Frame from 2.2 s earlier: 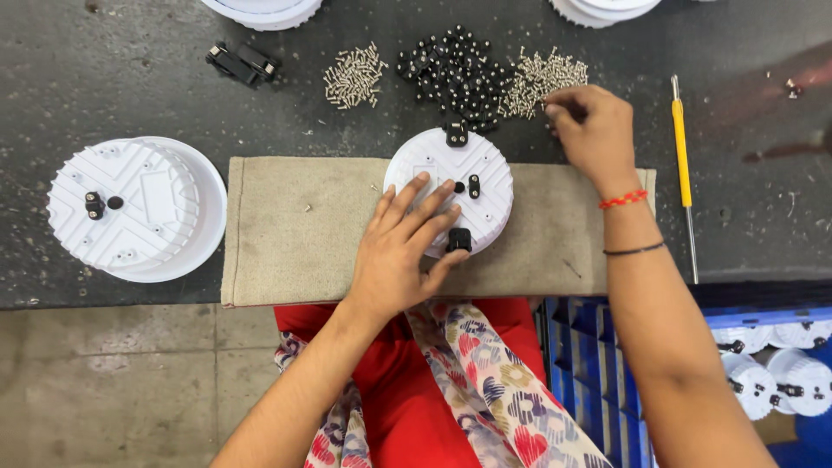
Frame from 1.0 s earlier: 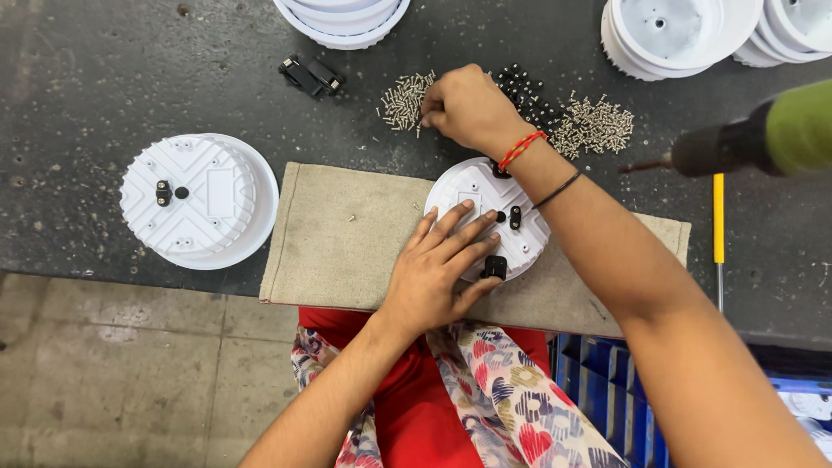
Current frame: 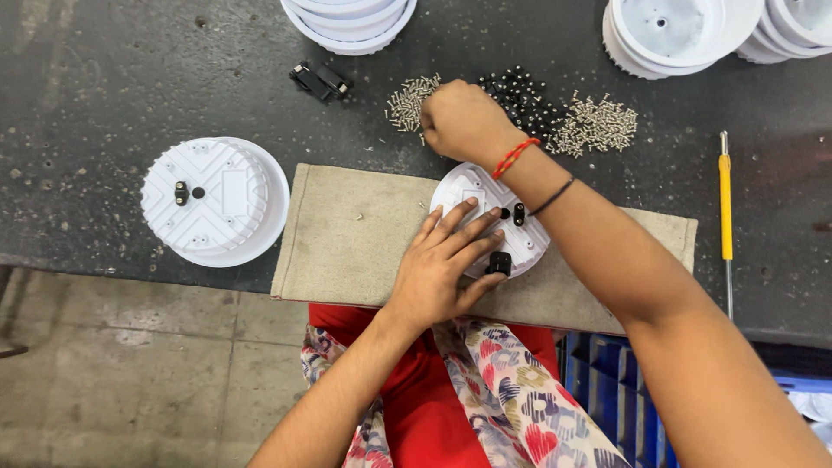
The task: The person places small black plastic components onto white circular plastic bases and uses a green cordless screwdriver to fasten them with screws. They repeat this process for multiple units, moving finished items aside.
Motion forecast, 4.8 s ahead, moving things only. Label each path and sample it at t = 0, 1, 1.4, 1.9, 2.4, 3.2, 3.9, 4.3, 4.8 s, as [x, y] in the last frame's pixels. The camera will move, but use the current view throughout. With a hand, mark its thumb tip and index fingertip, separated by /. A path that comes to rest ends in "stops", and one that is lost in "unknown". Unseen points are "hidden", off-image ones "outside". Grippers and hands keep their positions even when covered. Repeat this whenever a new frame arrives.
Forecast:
green electric screwdriver: [783, 136] [783, 136] [783, 136] [783, 136] [783, 136] [783, 136] [753, 226] [738, 272] [757, 264]
small silver screw: [422, 138] [506, 258] [507, 256] [507, 256] [507, 256] hidden hidden hidden hidden
small silver screw: hidden [422, 141] [422, 141] [420, 140] [420, 145] [489, 257] hidden hidden hidden
right hand: [432, 131]/[432, 127] [521, 270]/[512, 255] [556, 220]/[551, 198] [432, 139]/[430, 130] [424, 145]/[426, 134] [513, 269]/[505, 254] [670, 251]/[704, 217] [711, 244]/[751, 209] [742, 233]/[781, 202]

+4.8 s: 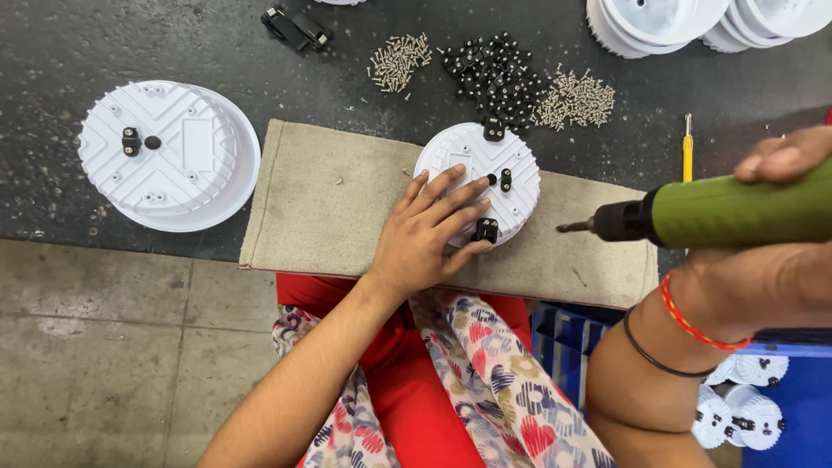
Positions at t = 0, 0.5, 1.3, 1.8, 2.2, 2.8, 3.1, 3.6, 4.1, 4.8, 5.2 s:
green electric screwdriver: [741, 212] [728, 208] [691, 193] [687, 198] [689, 205] [687, 204] [686, 219] [673, 218] [702, 197] [674, 209] [670, 181]
left hand: [486, 245]/[484, 205] [486, 244]/[485, 204] [490, 244]/[486, 202] [491, 245]/[487, 201] [491, 244]/[489, 202] [492, 244]/[488, 200] [492, 243]/[490, 201] [490, 238]/[488, 196] [495, 240]/[491, 198] [493, 238]/[491, 194] [498, 229]/[488, 187]
right hand: [738, 181]/[763, 156] [760, 169]/[772, 152] [699, 164]/[701, 146] [703, 176]/[758, 153] [682, 166]/[755, 137] [652, 175]/[686, 168] [616, 188]/[669, 176] [592, 185]/[644, 170] [653, 169]/[706, 153] [595, 181]/[639, 169] [626, 181]/[659, 144]

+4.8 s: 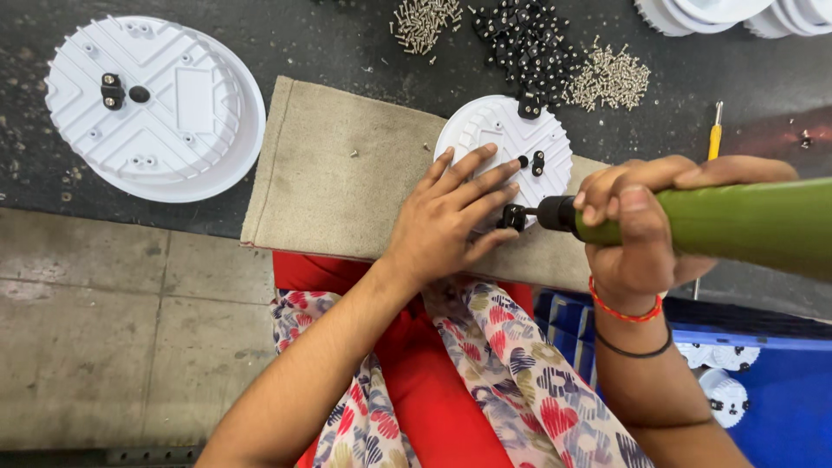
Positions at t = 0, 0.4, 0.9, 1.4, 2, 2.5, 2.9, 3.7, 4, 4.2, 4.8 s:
white round plastic base with black clips: [503, 162] [503, 162] [505, 157] [515, 167] [524, 177] [523, 170] [524, 170] stops
green electric screwdriver: [709, 221] [710, 191] outside outside [783, 218] [752, 206] [738, 206] [751, 210] [735, 213] [725, 216] [717, 243]
left hand: [511, 237]/[512, 191] [517, 228]/[511, 183] [498, 225]/[480, 214] [497, 230]/[471, 221] [522, 228]/[503, 258] [521, 224]/[514, 261] [522, 224]/[513, 264] [523, 228]/[510, 264] [522, 230]/[507, 268] [524, 229]/[506, 270] [528, 239]/[512, 276]
right hand: [641, 188]/[695, 179] [680, 190]/[720, 154] outside outside outside/[762, 201] outside/[758, 185] outside/[745, 188] outside/[809, 176] [830, 233]/[764, 180] [820, 242]/[759, 186] [811, 292]/[748, 213]

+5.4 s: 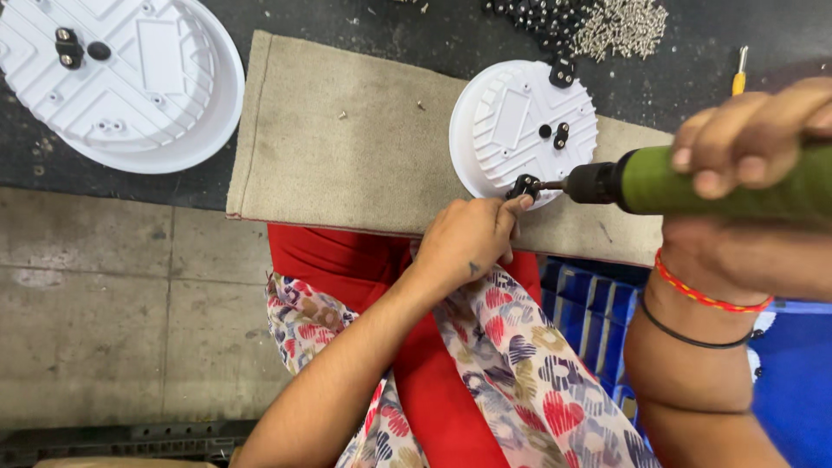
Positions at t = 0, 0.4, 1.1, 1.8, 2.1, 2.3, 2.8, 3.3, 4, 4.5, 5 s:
green electric screwdriver: [741, 182] [730, 176] [734, 143] [711, 179] [715, 189] [721, 168] [741, 177] [712, 169] [704, 175] [710, 165] [713, 176]
left hand: [510, 208]/[529, 204] [522, 200]/[507, 241] [524, 197]/[506, 240] [523, 198]/[506, 242] [525, 201]/[509, 242] [520, 201]/[522, 217] [525, 199]/[503, 246] stops
right hand: [810, 172]/[799, 139] [688, 196]/[789, 127] [824, 130]/[796, 105] [707, 191]/[758, 140] [793, 204]/[737, 166] [787, 154]/[744, 130] [822, 188]/[793, 162] [730, 177]/[736, 152] [686, 199]/[722, 178] [714, 187]/[746, 162] [709, 194]/[751, 155]

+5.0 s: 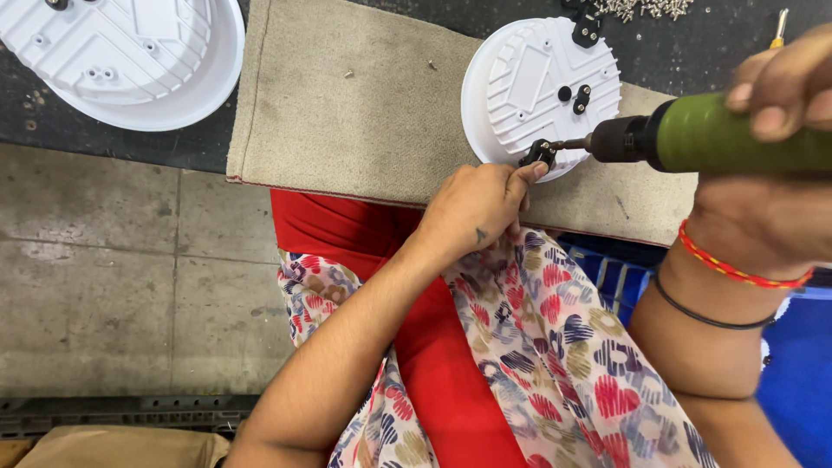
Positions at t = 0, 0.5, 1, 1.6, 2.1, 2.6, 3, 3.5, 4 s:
white round plastic base with black clips: [541, 99] [547, 95] [548, 92] [550, 92] [556, 90] [553, 103] [590, 103] [600, 161] [705, 207]
green electric screwdriver: [754, 134] [750, 148] [793, 105] [798, 137] [789, 140] outside outside stops
left hand: [540, 164]/[518, 216] [540, 167]/[522, 212] [541, 163]/[527, 207] [547, 160]/[525, 213] [545, 165]/[525, 210] [544, 132]/[439, 150] [554, 164]/[498, 136] [578, 170]/[622, 67] [517, 302]/[499, 292]
right hand: [753, 149]/[805, 104] [726, 163]/[795, 104] outside outside outside/[796, 126] outside outside/[809, 124] [646, 193]/[642, 125] [744, 246]/[734, 225]

